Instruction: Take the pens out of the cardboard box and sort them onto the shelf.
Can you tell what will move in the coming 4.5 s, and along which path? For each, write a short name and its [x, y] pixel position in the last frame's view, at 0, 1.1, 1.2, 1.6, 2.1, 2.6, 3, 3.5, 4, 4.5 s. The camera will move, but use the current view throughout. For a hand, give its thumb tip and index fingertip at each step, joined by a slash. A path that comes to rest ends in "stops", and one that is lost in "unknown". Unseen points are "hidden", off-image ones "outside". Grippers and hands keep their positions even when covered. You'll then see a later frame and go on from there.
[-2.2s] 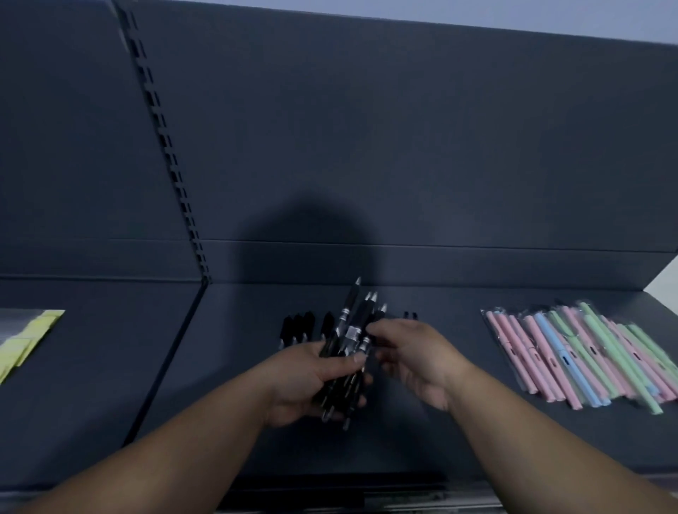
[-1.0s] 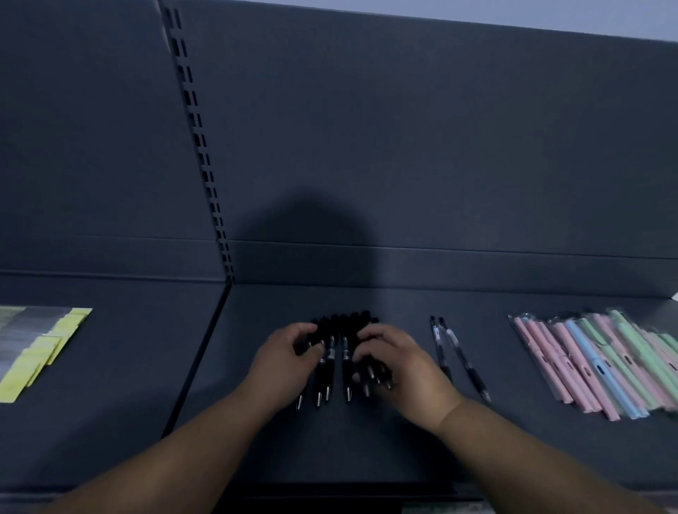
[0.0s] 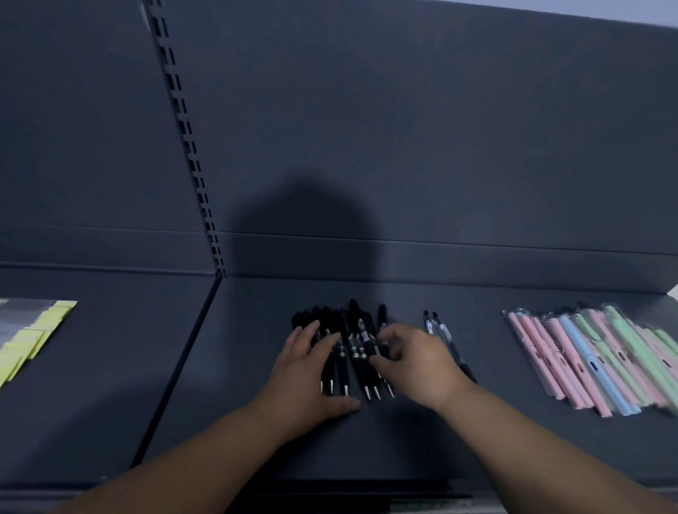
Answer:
bunch of black pens: [355, 350] [353, 347] [353, 347] [358, 353] [370, 363] [302, 472] hidden hidden hidden hidden
left hand: [360, 399]/[338, 321] [362, 406]/[361, 335] [362, 405]/[361, 334] [358, 405]/[353, 332] [249, 467]/[223, 429] unknown
right hand: [372, 354]/[376, 335] [362, 399]/[362, 332] [364, 397]/[360, 334] [364, 400]/[358, 340] [324, 411]/[311, 367] outside unknown

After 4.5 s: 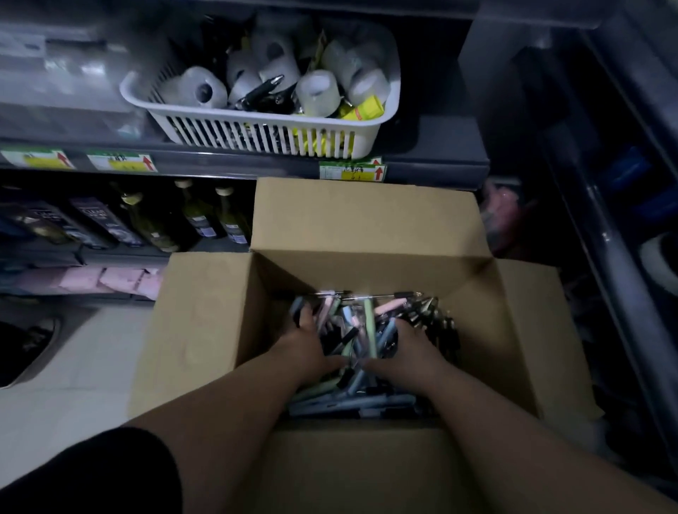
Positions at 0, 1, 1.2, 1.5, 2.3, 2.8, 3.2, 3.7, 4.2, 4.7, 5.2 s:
bunch of pastel pens: hidden [368, 341] [362, 337] [363, 338] [471, 302] [515, 390] [506, 447] [381, 340] [414, 358] hidden hidden
bunch of mostly black pens: hidden [314, 330] [323, 334] [322, 332] [350, 275] [372, 321] [375, 378] [316, 329] [339, 337] hidden hidden
pastel green pen: hidden hidden hidden hidden [368, 266] [389, 344] [390, 379] [329, 336] [355, 344] hidden hidden
pastel blue pen: hidden hidden hidden hidden [360, 234] [378, 281] [382, 328] [324, 299] [350, 305] hidden hidden
left hand: [348, 356]/[306, 294] [323, 345]/[297, 324] [329, 346]/[316, 348] [328, 339]/[314, 327] [382, 249]/[370, 247] [425, 251]/[421, 281] [422, 322]/[430, 347] [338, 315]/[348, 307] [374, 318]/[380, 322] unknown
right hand: [357, 360]/[391, 319] [347, 341]/[377, 344] [342, 351]/[363, 352] [343, 353]/[347, 352] [426, 299]/[440, 293] [465, 332]/[470, 329] [468, 383]/[460, 383] [363, 308]/[360, 319] [399, 324]/[384, 327] unknown

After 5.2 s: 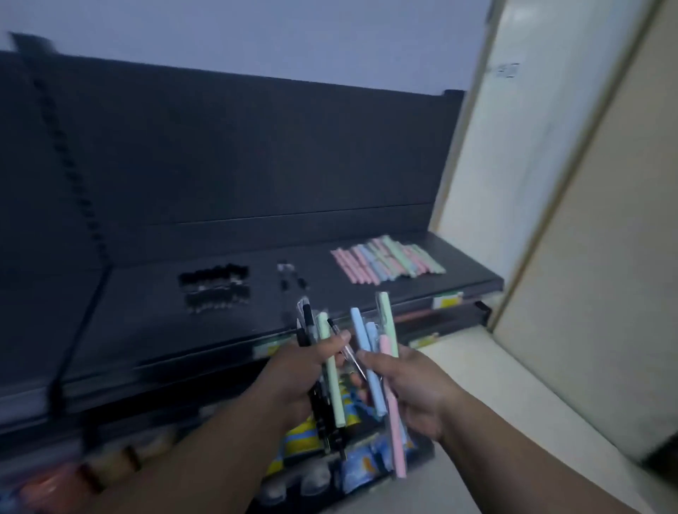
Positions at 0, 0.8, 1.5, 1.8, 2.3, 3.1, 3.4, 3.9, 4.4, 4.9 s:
bunch of pastel pens: [381, 371] [435, 257] [440, 249] [437, 253] [446, 251] stops
bunch of mostly black pens: [321, 373] [382, 254] [402, 247] [408, 249] [417, 250] [423, 251] [420, 255] [435, 258] [420, 253] [413, 242]
pastel green pen: [331, 369] [391, 248] [410, 240] [415, 241] [423, 242] [438, 240] [447, 244] [445, 249] stops
pastel blue pen: hidden hidden [429, 203] [438, 204] [445, 210] [459, 211] [458, 216] [475, 220] [460, 229] [473, 223]
clear pen with black grip: [347, 350] [401, 260] [418, 250] [422, 251] [432, 253] [441, 238] [441, 242] [446, 222] [434, 229] [436, 225]
left hand: [349, 334]/[348, 346] [395, 231]/[390, 240] [408, 224]/[402, 232] [411, 226]/[406, 231] [422, 224]/[411, 234] [428, 227]/[419, 236] [426, 233]/[417, 240] [444, 239]/[441, 242] [421, 229]/[422, 234] [407, 222]/[410, 218]
right hand: [353, 353]/[350, 356] [419, 253]/[421, 260] [424, 239]/[430, 245] [429, 241]/[438, 249] [454, 274]/[435, 245] [438, 244]/[446, 252] [442, 242]/[449, 254] [437, 226]/[435, 238] [424, 241]/[433, 239] [428, 230]/[442, 237]

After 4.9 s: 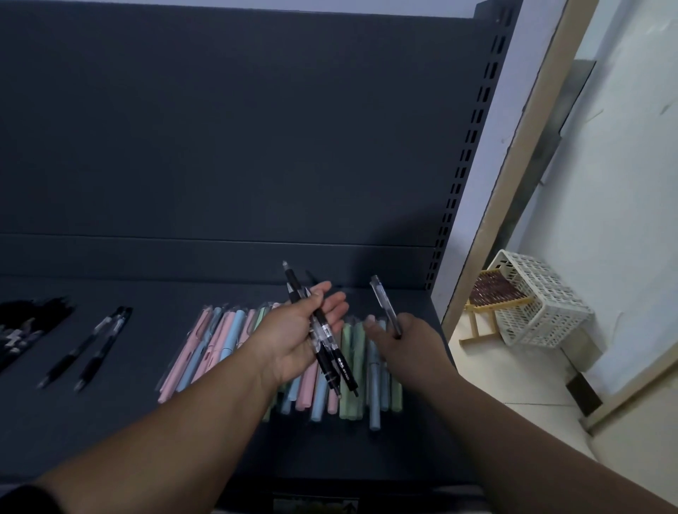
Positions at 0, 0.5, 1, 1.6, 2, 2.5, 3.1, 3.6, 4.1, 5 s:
bunch of mostly black pens: [321, 337] [329, 333] [327, 343] [320, 359] [302, 340] [326, 381] [315, 383] [207, 322] outside outside
clear pen with black grip: [387, 311] [397, 313] [375, 330] [368, 310] [382, 313] [369, 330] [398, 281] [290, 321] [71, 340] [27, 331]
left hand: [322, 293]/[336, 285] [328, 290]/[340, 280] [338, 299]/[353, 299] [342, 317]/[354, 314] [322, 296]/[334, 295] [371, 333]/[375, 342] [348, 338]/[360, 345] [199, 269]/[219, 266] outside outside
right hand: [365, 317]/[390, 340] [372, 334]/[386, 346] [342, 363]/[370, 359] [370, 317]/[358, 337] [395, 300]/[396, 292] [352, 291]/[349, 300] [437, 242]/[418, 256] [283, 260]/[270, 273] [59, 284]/[44, 292] outside

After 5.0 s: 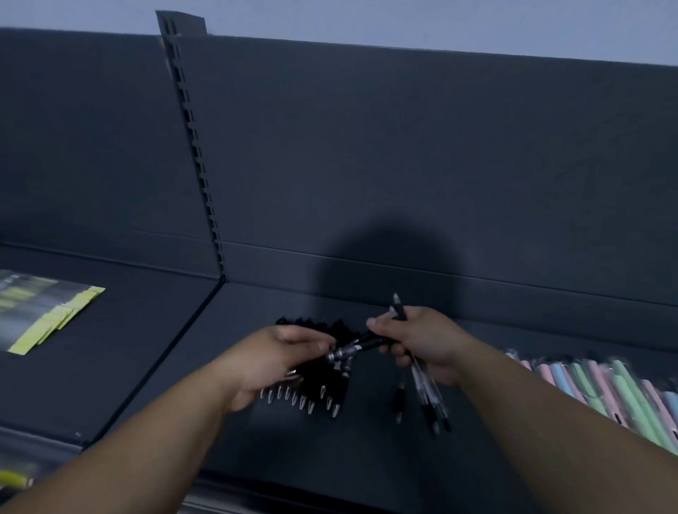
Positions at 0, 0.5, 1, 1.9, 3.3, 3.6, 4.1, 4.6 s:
bunch of mostly black pens: [334, 356] [261, 349] [268, 356] [268, 360] [261, 363] stops
clear pen with black grip: [417, 371] [382, 363] [373, 362] [375, 359] [425, 393] [427, 392] [424, 385] [424, 384]
left hand: [328, 342]/[339, 341] [260, 340]/[256, 327] [273, 352]/[262, 326] [300, 350]/[294, 324] [412, 384]/[410, 354] [414, 389]/[414, 357] [413, 393]/[417, 368] [391, 429]/[386, 394]
right hand: [365, 321]/[372, 328] [348, 316]/[346, 322] [357, 313]/[349, 319] [367, 309]/[353, 320] [448, 382]/[459, 388] [441, 379]/[454, 385] [427, 387]/[434, 381] [416, 395]/[420, 394]

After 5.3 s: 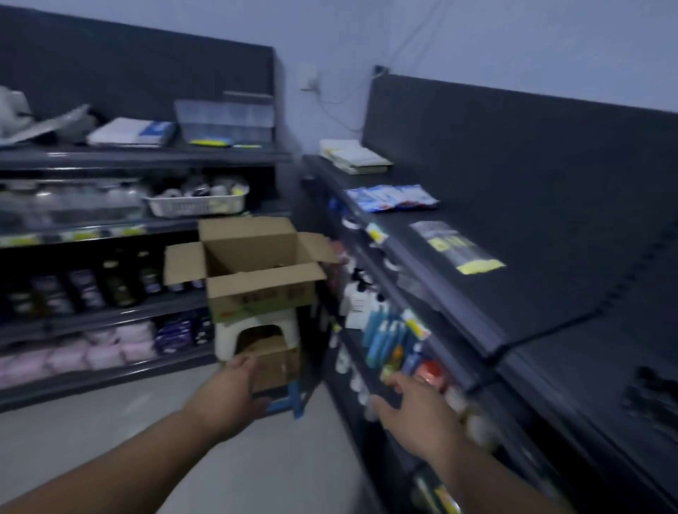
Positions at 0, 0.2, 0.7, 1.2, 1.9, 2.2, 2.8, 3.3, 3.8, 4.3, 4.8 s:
pastel green pen: hidden hidden hidden [254, 309] [254, 309] [254, 309] [256, 292] [255, 283] [264, 282] [252, 287] [249, 288]
pastel pink pen: hidden hidden hidden [240, 274] [240, 274] [240, 274] [240, 274] [238, 275] [236, 277] [231, 284] [233, 285]
left hand: [276, 395]/[270, 360] [198, 382]/[194, 348] [221, 288]/[212, 273] [238, 255]/[233, 246] [249, 298]/[234, 294] [242, 296]/[231, 290] [243, 285]/[243, 287] [242, 260]/[242, 262] [237, 281]/[241, 281] [236, 291]/[236, 294] [242, 294]/[235, 300]
right hand: [369, 394]/[381, 379] [294, 372]/[308, 358] [278, 276]/[286, 271] [270, 254]/[277, 249] [287, 274]/[282, 272] [289, 279]/[279, 280] [262, 273]/[262, 267] [262, 273]/[264, 272] [264, 273]/[267, 275] [250, 275]/[255, 277] [248, 282]/[254, 282]

